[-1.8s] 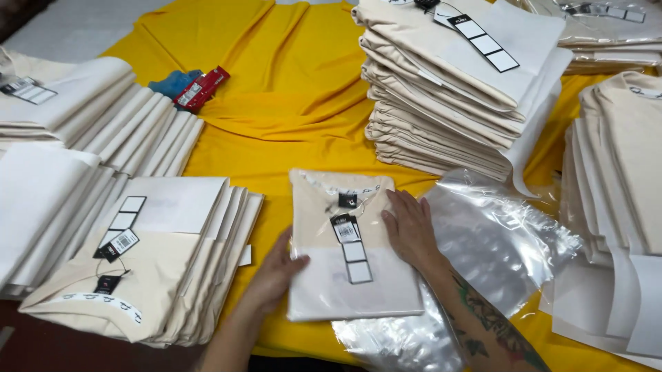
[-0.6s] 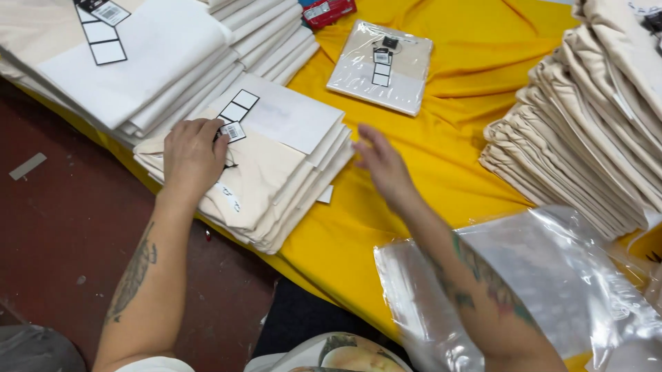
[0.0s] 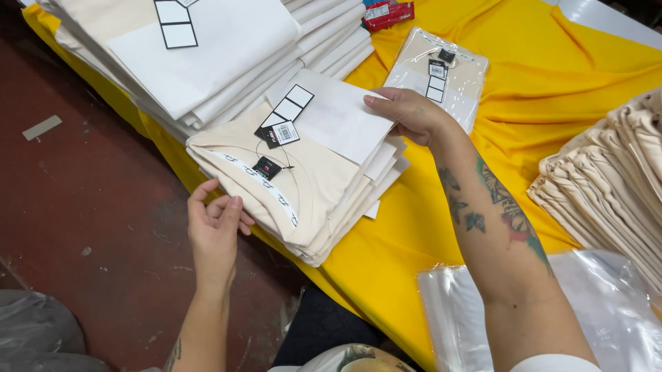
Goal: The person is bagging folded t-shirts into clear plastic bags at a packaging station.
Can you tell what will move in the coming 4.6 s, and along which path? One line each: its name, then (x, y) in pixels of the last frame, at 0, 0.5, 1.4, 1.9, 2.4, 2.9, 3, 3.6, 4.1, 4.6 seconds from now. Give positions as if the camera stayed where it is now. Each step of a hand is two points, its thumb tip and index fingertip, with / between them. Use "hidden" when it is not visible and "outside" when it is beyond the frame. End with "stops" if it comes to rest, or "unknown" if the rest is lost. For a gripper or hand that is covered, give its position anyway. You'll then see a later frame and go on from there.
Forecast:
folded cream t-shirt with tags and white paper: (295, 150) (297, 148) (452, 290) (433, 282) (442, 284) (449, 286) (449, 286) (457, 293) (476, 306) (476, 306)
clear plastic bag: hidden hidden (653, 365) (653, 365) (653, 365) (637, 353) outside outside outside outside
left hand: (235, 200)/(214, 184) (251, 197)/(229, 176) (469, 240)/(451, 203) (441, 233)/(439, 219) (445, 235)/(442, 222) (444, 236)/(442, 221) (444, 236)/(441, 220) (450, 238)/(447, 222) (502, 253)/(518, 224) (558, 271)/(552, 264)
right hand: (362, 100)/(362, 100) (355, 154)/(349, 148) (504, 316)/(485, 308) (593, 315)/(620, 306) (599, 287)/(643, 306) (616, 291)/outside (593, 303)/outside (591, 309)/(579, 307) (598, 298)/(584, 293) (594, 303)/(572, 295)

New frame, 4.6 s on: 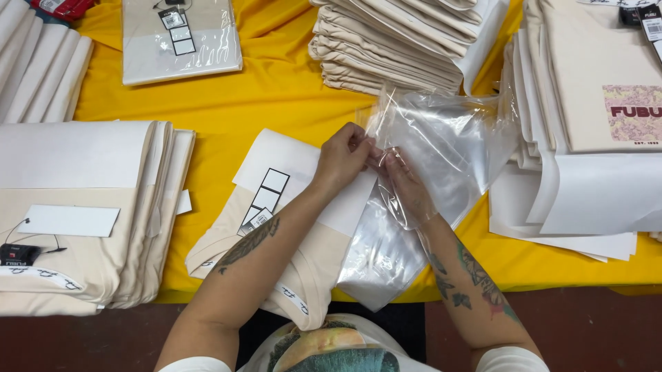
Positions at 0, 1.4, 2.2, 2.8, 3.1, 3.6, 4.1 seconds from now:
folded cream t-shirt with tags and white paper: (290, 227) (290, 227) (290, 227) (290, 227) (282, 232) (276, 237) (290, 223)
clear plastic bag: (419, 155) (359, 144) (339, 142) (297, 111) (287, 118) (296, 129) (311, 127)
left hand: (367, 140)/(364, 136) (325, 155)/(322, 135) (345, 146)/(347, 135) (267, 130)/(260, 119) (267, 152)/(252, 144) (261, 163)/(221, 121) (258, 148)/(257, 140)
right hand: (387, 152)/(373, 156) (379, 128)/(371, 135) (338, 163)/(345, 157) (325, 125)/(312, 117) (316, 137)/(291, 128) (331, 138)/(310, 139) (364, 147)/(358, 130)

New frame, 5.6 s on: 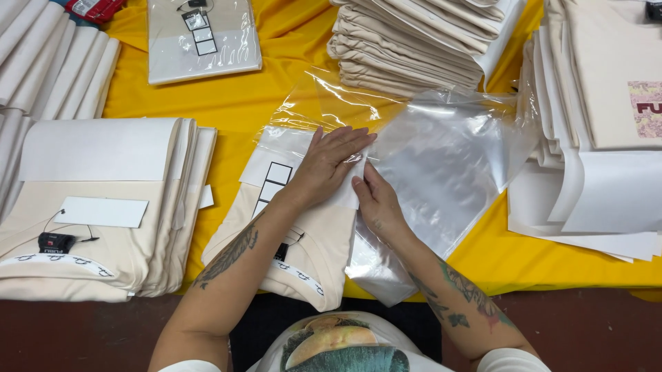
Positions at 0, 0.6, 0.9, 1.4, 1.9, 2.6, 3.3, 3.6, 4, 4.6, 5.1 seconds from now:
folded cream t-shirt with tags and white paper: (295, 219) (293, 216) (287, 219) (284, 215) (286, 213) (285, 212) (276, 215) (280, 219) stops
clear plastic bag: (329, 116) (324, 117) (319, 108) (317, 111) (304, 105) (305, 110) (302, 111) (302, 112) (308, 115) (316, 116) (317, 116)
left hand: (356, 155)/(372, 138) (344, 172)/(361, 157) (340, 137)/(355, 126) (351, 167)/(364, 156) (317, 130)/(325, 122) (333, 105)/(343, 102) (325, 157)/(331, 130) (324, 152)/(336, 139) (330, 155)/(347, 142) (322, 162)/(327, 161) (326, 164)/(337, 161)
right hand: (357, 179)/(359, 156) (352, 176)/(353, 150) (348, 177)/(351, 150) (347, 173)/(337, 163) (344, 169)/(346, 139) (327, 161)/(323, 131) (335, 147)/(335, 129) (329, 147)/(335, 133) (345, 135)/(340, 130) (357, 149)/(350, 147) (365, 151)/(354, 156)

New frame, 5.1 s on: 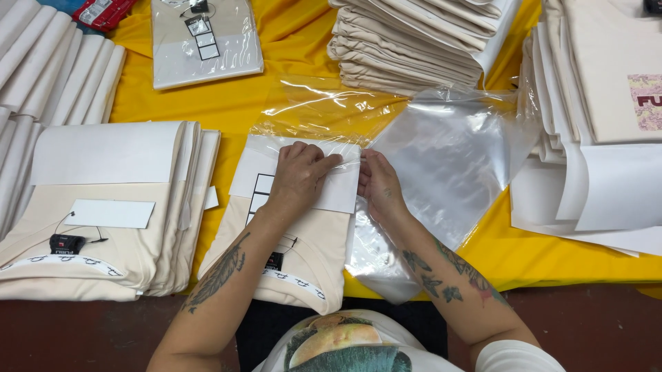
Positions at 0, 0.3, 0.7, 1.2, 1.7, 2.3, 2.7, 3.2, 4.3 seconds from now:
folded cream t-shirt with tags and white paper: (288, 221) (287, 221) (322, 205) (325, 205) (323, 206) (326, 204) (319, 200) (311, 201) (306, 206)
clear plastic bag: (319, 118) (319, 119) (337, 111) (339, 112) (332, 114) (332, 113) (317, 108) (306, 113) (304, 122)
left hand: (328, 164)/(339, 161) (324, 167)/(332, 163) (291, 145)/(294, 139) (279, 149)/(281, 143) (282, 160)/(285, 154) (342, 134)/(349, 121) (348, 120)/(349, 106) (340, 102)/(349, 97) (296, 165)/(303, 158)
right hand: (366, 151)/(356, 156) (349, 161)/(347, 160) (379, 146)/(377, 140) (389, 158)/(392, 136) (376, 160)/(377, 155) (379, 146)/(381, 133) (361, 141)/(362, 120) (345, 140)/(350, 112) (344, 156)/(359, 117)

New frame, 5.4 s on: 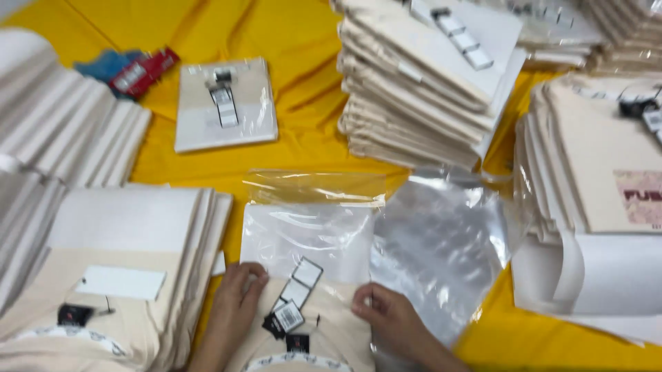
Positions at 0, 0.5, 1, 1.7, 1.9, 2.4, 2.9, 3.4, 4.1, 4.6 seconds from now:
folded cream t-shirt with tags and white paper: (305, 289) (342, 263) (347, 263) (343, 257) (342, 262) (352, 250) (348, 256) (354, 249) stops
clear plastic bag: (312, 227) (361, 217) (357, 215) (370, 207) (370, 207) (370, 207) (370, 207) (370, 207) (370, 207) (378, 206)
left hand: (261, 277)/(264, 276) (307, 228)/(309, 227) (284, 278)/(283, 267) (268, 309)/(272, 297) (301, 322)/(302, 318) (350, 328)/(353, 309) (314, 309)/(315, 308) (323, 270)/(327, 243) (343, 262)/(346, 243) (348, 252)/(347, 227)
right hand: (352, 306)/(357, 306) (385, 282)/(386, 285) (386, 275)/(389, 262) (366, 356)/(370, 343) (372, 349)/(375, 348) (367, 355)/(369, 355) (353, 351)/(353, 341) (358, 263)/(364, 249) (371, 253)/(374, 256) (371, 255)/(373, 255)

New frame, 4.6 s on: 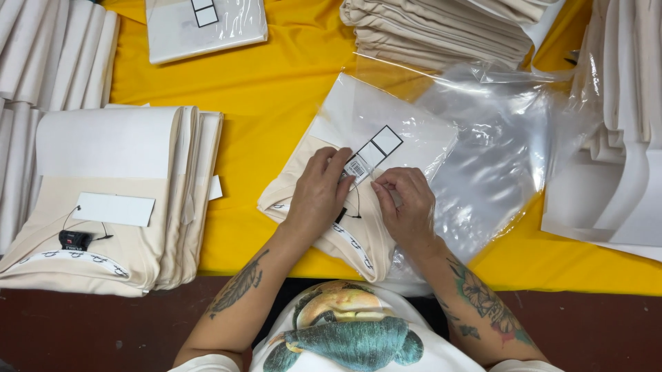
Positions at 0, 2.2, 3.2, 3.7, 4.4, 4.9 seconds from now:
folded cream t-shirt with tags and white paper: (360, 174) (358, 155) (345, 147) (330, 132) (336, 130) (338, 129)
clear plastic bag: (389, 122) (357, 154) (335, 166) (329, 148) (332, 146) (335, 147)
left hand: (350, 178)/(349, 149) (368, 225)/(365, 187) (338, 190)/(322, 203) (327, 189)/(350, 163) (360, 204)/(379, 189) (363, 206)/(387, 190)
right hand: (376, 180)/(379, 180) (279, 240)/(262, 236) (263, 301)/(242, 307) (302, 289)/(306, 273) (375, 216)/(394, 197) (385, 231)/(398, 208)

